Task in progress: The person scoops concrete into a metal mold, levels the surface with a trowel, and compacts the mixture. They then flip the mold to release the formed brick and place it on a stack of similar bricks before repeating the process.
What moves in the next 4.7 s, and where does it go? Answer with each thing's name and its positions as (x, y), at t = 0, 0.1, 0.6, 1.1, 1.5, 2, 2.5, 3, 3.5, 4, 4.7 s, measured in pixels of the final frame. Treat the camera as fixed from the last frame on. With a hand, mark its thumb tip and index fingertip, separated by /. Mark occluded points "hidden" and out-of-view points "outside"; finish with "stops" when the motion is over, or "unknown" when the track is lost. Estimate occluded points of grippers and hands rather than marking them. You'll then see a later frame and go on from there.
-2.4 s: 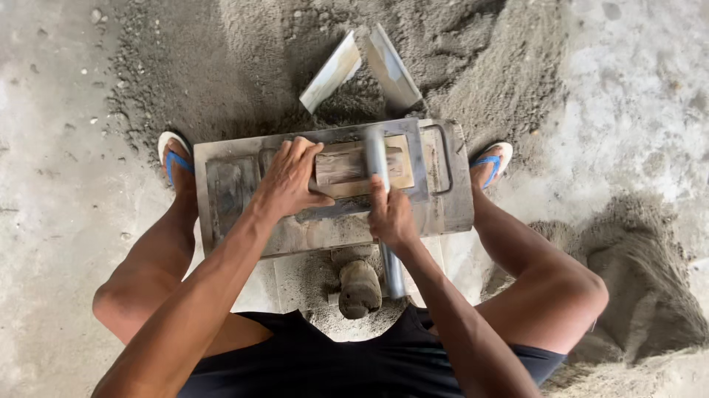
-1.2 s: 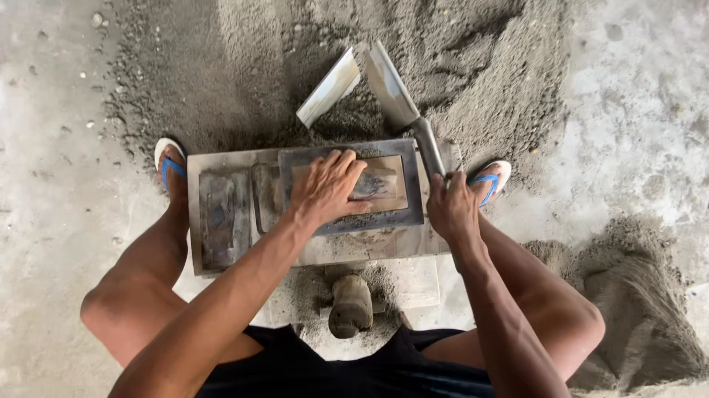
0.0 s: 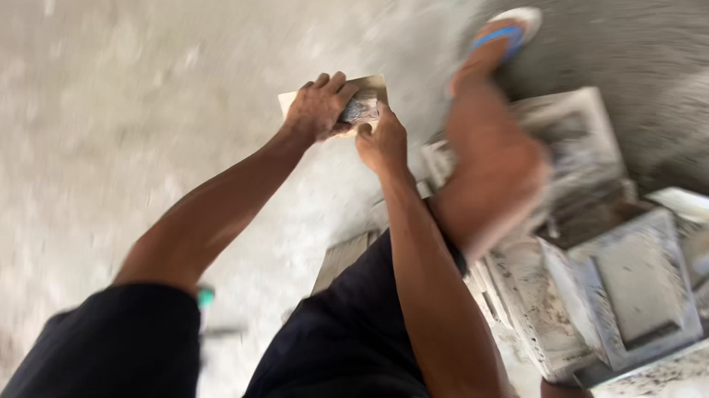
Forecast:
wooden press block with handle: (336, 107) (305, 129) (332, 144) (360, 159) (381, 171) stops
left hand: (348, 133)/(355, 92) (317, 149)/(316, 121) (689, 128)/outside (673, 294)/outside (699, 384)/outside outside outside outside outside (702, 307)/outside outside
right hand: (369, 131)/(375, 109) (343, 156)/(349, 137) (703, 266)/outside (664, 301)/(705, 284) outside outside outside outside outside outside (672, 318)/outside

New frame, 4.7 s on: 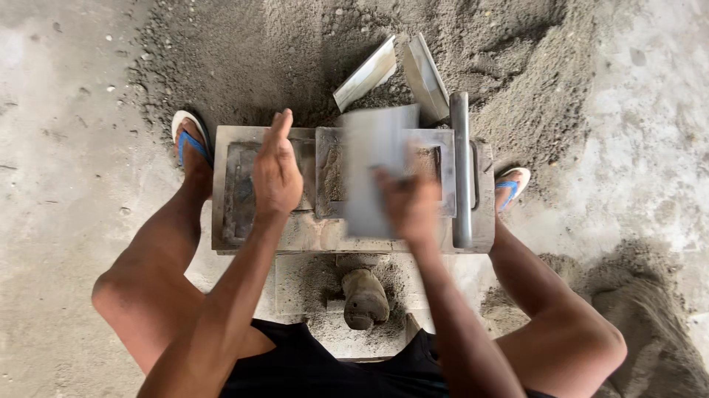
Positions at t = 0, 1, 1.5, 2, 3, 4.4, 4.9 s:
flat gray metal scraper: (381, 171) (469, 143) (413, 174) (430, 174) (704, 244) (669, 304) (478, 170)
left hand: (280, 147)/(289, 118) (351, 158)/(355, 133) (325, 163)/(334, 136) (346, 162)/(350, 135) (601, 205)/(608, 197) (593, 204)/(600, 188) (344, 162)/(343, 137)
right hand: (367, 186)/(390, 163) (461, 151)/(488, 140) (409, 177)/(433, 172) (429, 180)/(459, 162) outside (683, 324)/(686, 301) (491, 177)/(501, 160)

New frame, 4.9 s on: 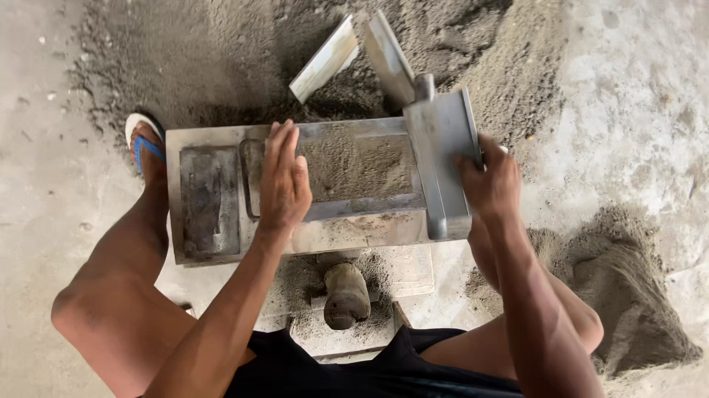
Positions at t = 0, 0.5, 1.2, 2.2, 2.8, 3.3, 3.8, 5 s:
flat gray metal scraper: (445, 158) (401, 176) (335, 184) (427, 137) (384, 177) (358, 191) (589, 211) hidden
left hand: (299, 161)/(298, 133) (281, 166)/(284, 133) (254, 162)/(261, 129) (311, 160)/(312, 131) (290, 176)/(295, 143) (272, 170)/(281, 158) (539, 181)/(565, 165) (337, 187)/(344, 174)
right hand: (458, 164)/(468, 145) (404, 185)/(431, 171) (328, 195)/(369, 161) (433, 155)/(449, 133) (376, 184)/(400, 184) (361, 202)/(405, 172) (609, 233)/(639, 217) (395, 193)/(370, 179)

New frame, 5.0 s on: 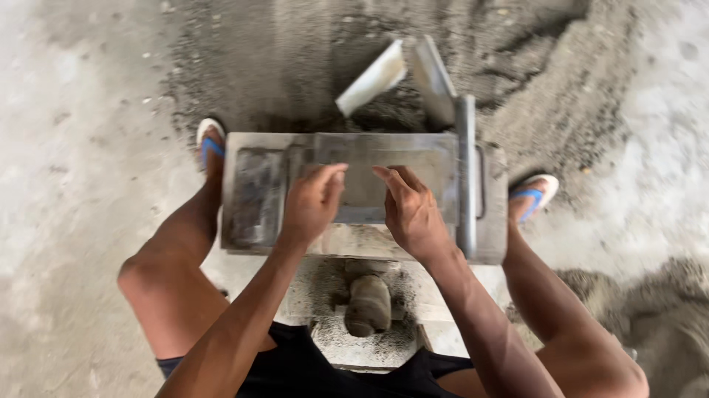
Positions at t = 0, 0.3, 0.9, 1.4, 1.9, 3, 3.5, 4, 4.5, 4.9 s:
steel pipe: (466, 177) (466, 177) (459, 180) (449, 181) (453, 233) (406, 181) (392, 229) (391, 224) (391, 220) (405, 231)
dark metal press plate: (257, 198) (255, 189) (327, 179) (375, 182) (376, 183) (369, 178) stops
left hand: (343, 184)/(351, 173) (268, 188)/(229, 195) (342, 194)/(322, 165) (402, 203)/(391, 173) (412, 203)/(401, 159) (356, 217)/(343, 159) stops
right hand: (394, 192)/(371, 176) (311, 195)/(321, 190) (481, 208)/(471, 215) (481, 205)/(471, 209) (484, 231)/(486, 219) (391, 206)/(381, 191) (373, 189)/(368, 225) (387, 201)/(381, 221) (388, 204)/(379, 217) (402, 207)/(385, 229)

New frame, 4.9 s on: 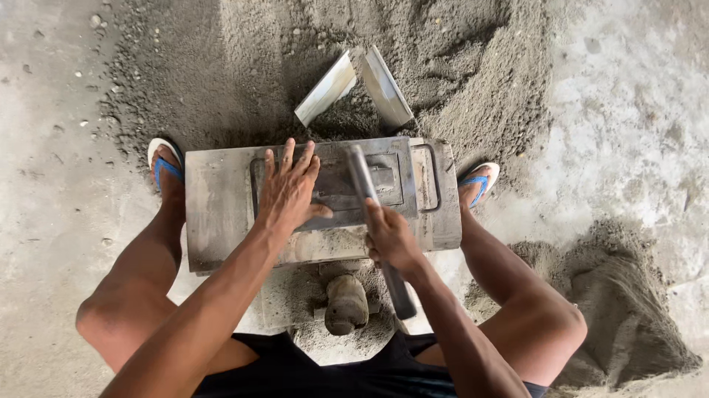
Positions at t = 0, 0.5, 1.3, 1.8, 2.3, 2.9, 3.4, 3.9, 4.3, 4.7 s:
steel pipe: (380, 230) (453, 198) (441, 191) stops
metal brick mold with handles: (346, 185) (348, 196) (354, 232) (354, 228) (368, 327) (356, 286) (344, 287) stops
dark metal press plate: (343, 184) (348, 191) (354, 231) (354, 233) (369, 338) stops
left hand: (335, 222)/(316, 167) (264, 162)/(263, 188) (265, 232)/(270, 254) (310, 160)/(290, 178) (274, 299)/(281, 331) (295, 279)/(291, 301) (252, 268)/(261, 262) (116, 170)/(116, 154) (139, 174)/(131, 152) (323, 262)/(334, 249)
right hand: (376, 209)/(362, 231) (445, 203)/(456, 200) (408, 163)/(404, 162) (442, 254)/(432, 253) (464, 278)/(449, 296) (424, 273)/(418, 283) (364, 236)/(358, 231) (228, 183)/(215, 168) (231, 148)/(209, 128) (353, 251)/(339, 226)

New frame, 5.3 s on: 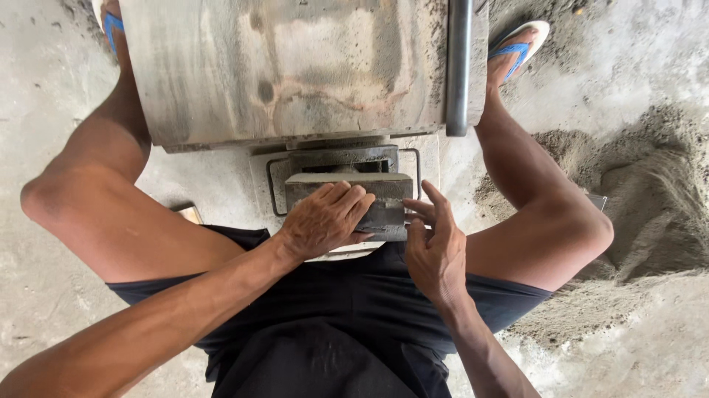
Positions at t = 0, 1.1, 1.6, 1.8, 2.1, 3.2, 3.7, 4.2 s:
dark metal press plate: (349, 210) (189, 62) (189, 62) (189, 62) (189, 62) hidden hidden hidden
gray concrete brick: (349, 193) (349, 193) (357, 204) (351, 175) outside hidden hidden hidden
left hand: (373, 239)/(365, 203) (197, 81)/(185, 79) (264, 162)/(306, 181) (247, 118)/(286, 143) outside unknown
right hand: (425, 227)/(428, 183) (317, 65)/(295, 44) (402, 177)/(412, 182) (417, 151)/(399, 161) outside unknown

